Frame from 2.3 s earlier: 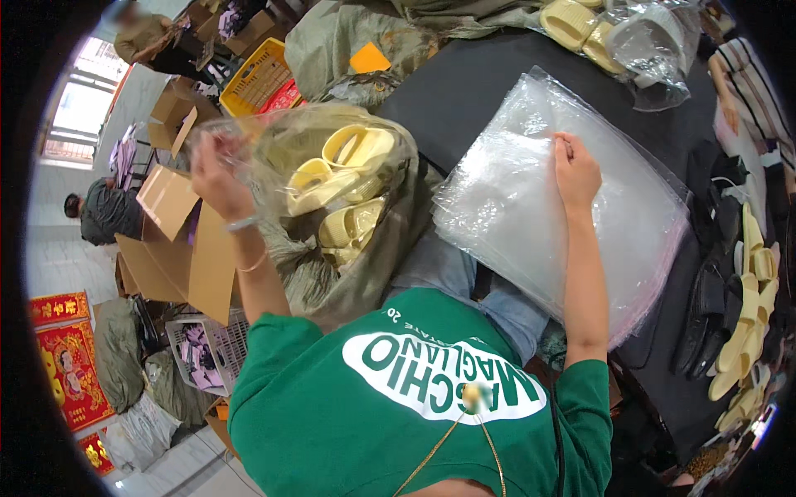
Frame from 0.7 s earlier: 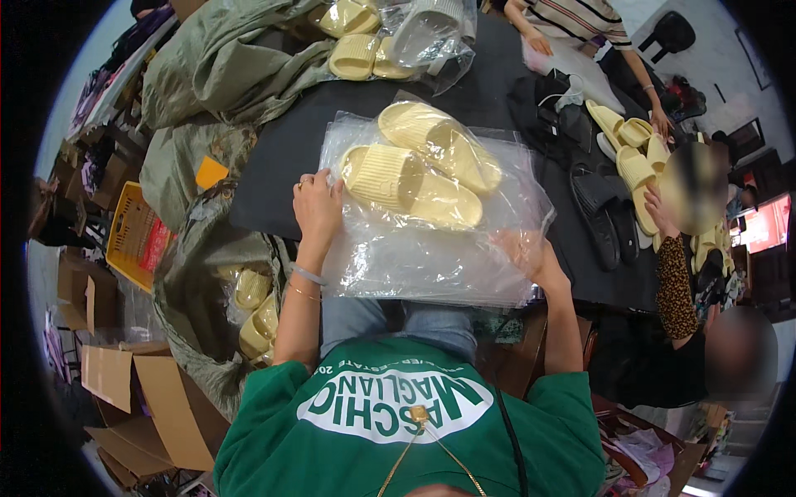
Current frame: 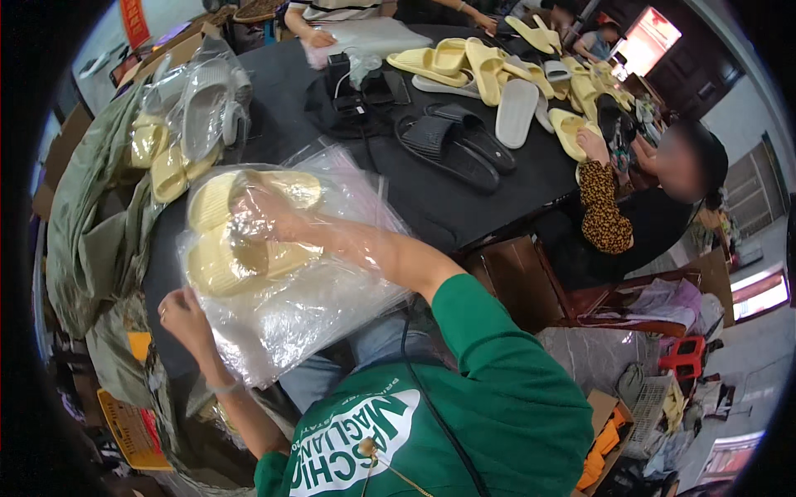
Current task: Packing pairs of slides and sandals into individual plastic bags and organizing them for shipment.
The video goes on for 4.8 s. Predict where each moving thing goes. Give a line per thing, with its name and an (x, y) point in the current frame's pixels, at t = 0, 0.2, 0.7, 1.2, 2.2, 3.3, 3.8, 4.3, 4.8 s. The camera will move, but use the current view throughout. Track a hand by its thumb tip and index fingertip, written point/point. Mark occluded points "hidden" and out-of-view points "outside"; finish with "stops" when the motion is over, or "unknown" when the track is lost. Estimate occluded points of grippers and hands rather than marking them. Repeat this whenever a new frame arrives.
pair of yellow slides: (249, 230) (257, 220) (471, 180) (573, 255) (285, 248) (459, 92) stops
clear plastic bag: (284, 255) (286, 251) (300, 250) (305, 252) (296, 257) (300, 261) (296, 260) (293, 261) (301, 256)
left hand: (186, 286)/(183, 295) (174, 328)/(182, 337) (190, 345)/(198, 353) (211, 328)/(184, 308) (272, 301)/(240, 283) (272, 297)/(243, 276) stops
right hand: (239, 230)/(235, 226) (264, 225)/(256, 216) (488, 193)/(489, 174) (528, 234)/(529, 222) (315, 193)/(322, 181) (400, 207)/(405, 220) (402, 246)/(406, 223) (361, 279)/(378, 243) (402, 263)/(396, 259)

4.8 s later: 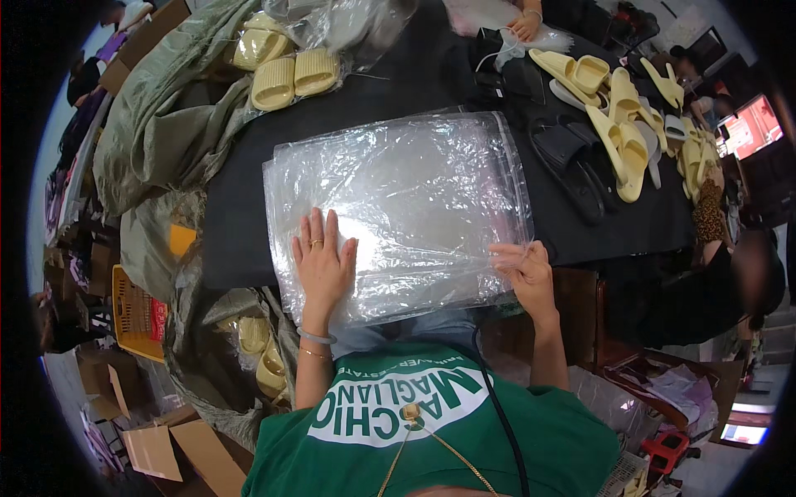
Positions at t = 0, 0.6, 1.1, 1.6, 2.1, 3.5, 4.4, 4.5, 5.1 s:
clear plastic bag: (400, 217) (404, 220) (393, 218) (395, 217) (396, 222) (381, 216) stops
right hand: (502, 266)/(499, 260) (524, 257)/(523, 256) (498, 202)/(485, 197) (465, 167)/(468, 156) (549, 186)/(542, 174) unknown

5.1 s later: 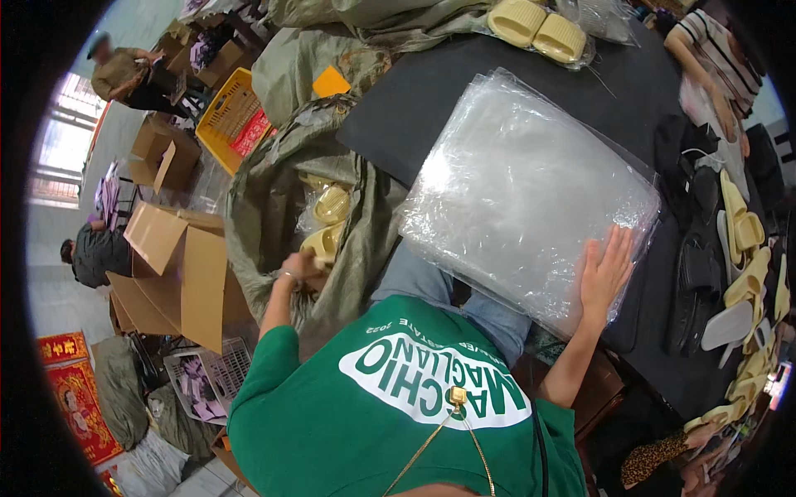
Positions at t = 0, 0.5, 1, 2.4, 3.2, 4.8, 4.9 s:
pair of yellow slides: (323, 245) (214, 157) (498, 138) (534, 183) (575, 213) (626, 257) (602, 238)
clear plastic bag: (323, 245) (217, 184) (488, 210) (540, 212) (547, 218) (535, 209) (515, 203)
left hand: (321, 271)/(311, 259) (153, 158)/(157, 136) (386, 77)/(425, 65) (425, 160)/(431, 145) (493, 208)/(488, 165) (488, 202)/(490, 166) (485, 203)/(489, 168)

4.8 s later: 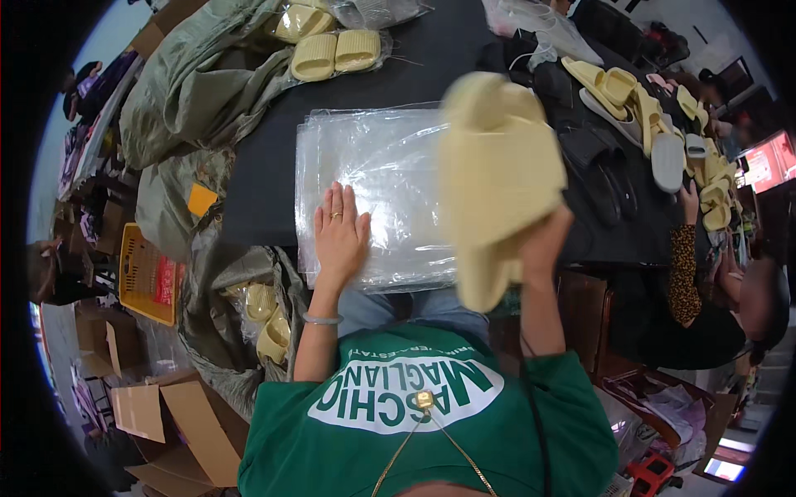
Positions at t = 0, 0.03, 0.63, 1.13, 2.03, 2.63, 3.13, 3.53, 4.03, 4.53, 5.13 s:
pair of yellow slides: (498, 180) (464, 181) (386, 188) (386, 188) (386, 188) (386, 188) (386, 188) (385, 187) (438, 167) (517, 139) (596, 180)
clear plastic bag: (404, 199) (385, 205) (428, 199) (426, 200) (424, 200) (429, 201) (418, 200) stops
left hand: (362, 219)/(346, 191) (361, 222)/(346, 193) (363, 228)/(356, 200) (364, 230)/(357, 201) (365, 231)/(360, 203) (365, 230)/(358, 202) (366, 228)/(358, 201) (367, 227)/(359, 200) (366, 217)/(345, 190) stops
right hand: (526, 198)/(523, 185) (494, 196)/(493, 177) (549, 232)/(555, 221) (544, 248)/(540, 244) (541, 246)/(527, 251) (548, 241)/(532, 253) (546, 232)/(555, 218) (376, 188)/(391, 164) (437, 158)/(449, 154) (530, 134)/(538, 128) (603, 170)/(605, 167)

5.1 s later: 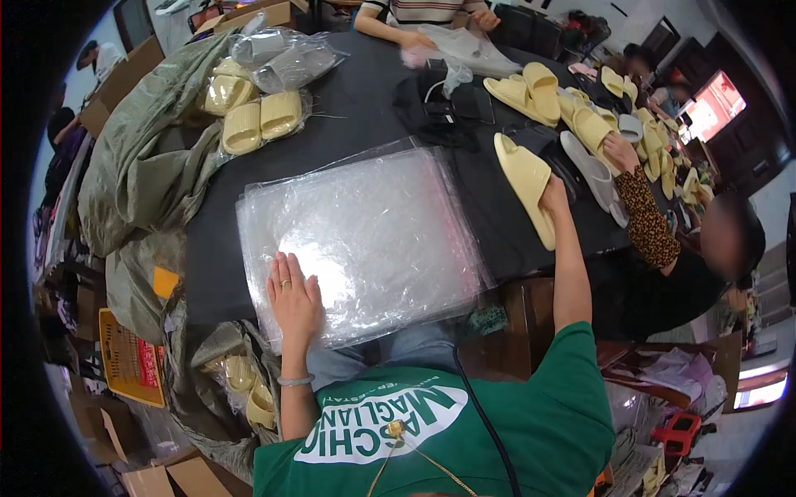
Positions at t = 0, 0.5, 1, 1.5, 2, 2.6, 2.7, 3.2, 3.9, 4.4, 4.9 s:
pair of yellow slides: (526, 186) (560, 132) (501, 152) stops
pair of yellow slides: (261, 405) (261, 405) (261, 405) (261, 405) (267, 405) (264, 413) (265, 409) (226, 397) (207, 266) (306, 252) (304, 248)
clear plastic bag: (261, 405) (261, 405) (261, 405) (261, 405) (267, 405) (265, 413) (266, 409) (227, 397) (279, 256) (346, 255) (337, 254)
left hand: (308, 282)/(286, 258) (309, 280)/(287, 257) (310, 281)/(286, 259) (309, 283)/(290, 264) (253, 410)/(256, 417) (267, 414)/(252, 412) (276, 412)/(262, 417) (227, 411)/(207, 430) (128, 284)/(121, 259) (282, 225)/(249, 209) (302, 253)/(264, 226)
right hand: (531, 176)/(533, 172) (577, 123)/(579, 112) (335, 175)/(327, 165) (307, 227)/(303, 225) (306, 226)/(299, 225) (303, 228)/(297, 228) (305, 228)/(301, 228) (306, 231)/(304, 231) (370, 211)/(315, 204) (457, 197)/(450, 185) (399, 217)/(392, 200)

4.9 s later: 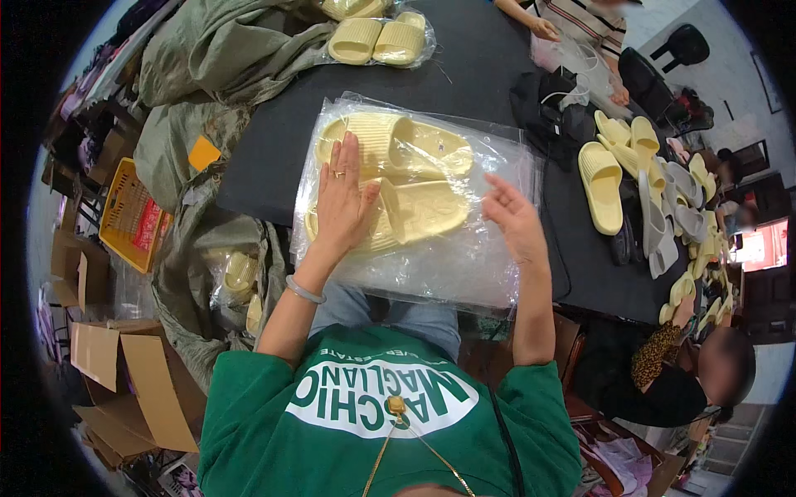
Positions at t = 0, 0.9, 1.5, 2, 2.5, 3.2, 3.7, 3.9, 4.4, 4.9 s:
pair of yellow slides: (392, 180) (392, 180) (392, 180) (389, 184) (379, 174) (456, 199) (553, 201) (620, 193) (425, 208) (534, 210)
clear plastic bag: (417, 201) (411, 198) (416, 201) (418, 205) (406, 192) (411, 203) (414, 202) (420, 203) (448, 203) (403, 203)
right hand: (492, 197)/(488, 178) (535, 132)/(511, 122) (529, 225)/(513, 229) (433, 197)/(424, 168) (405, 175)/(391, 155) (462, 201)/(458, 175) (562, 205)/(559, 184) (636, 207)/(635, 196) (534, 241)/(521, 237) (534, 203)/(520, 205)

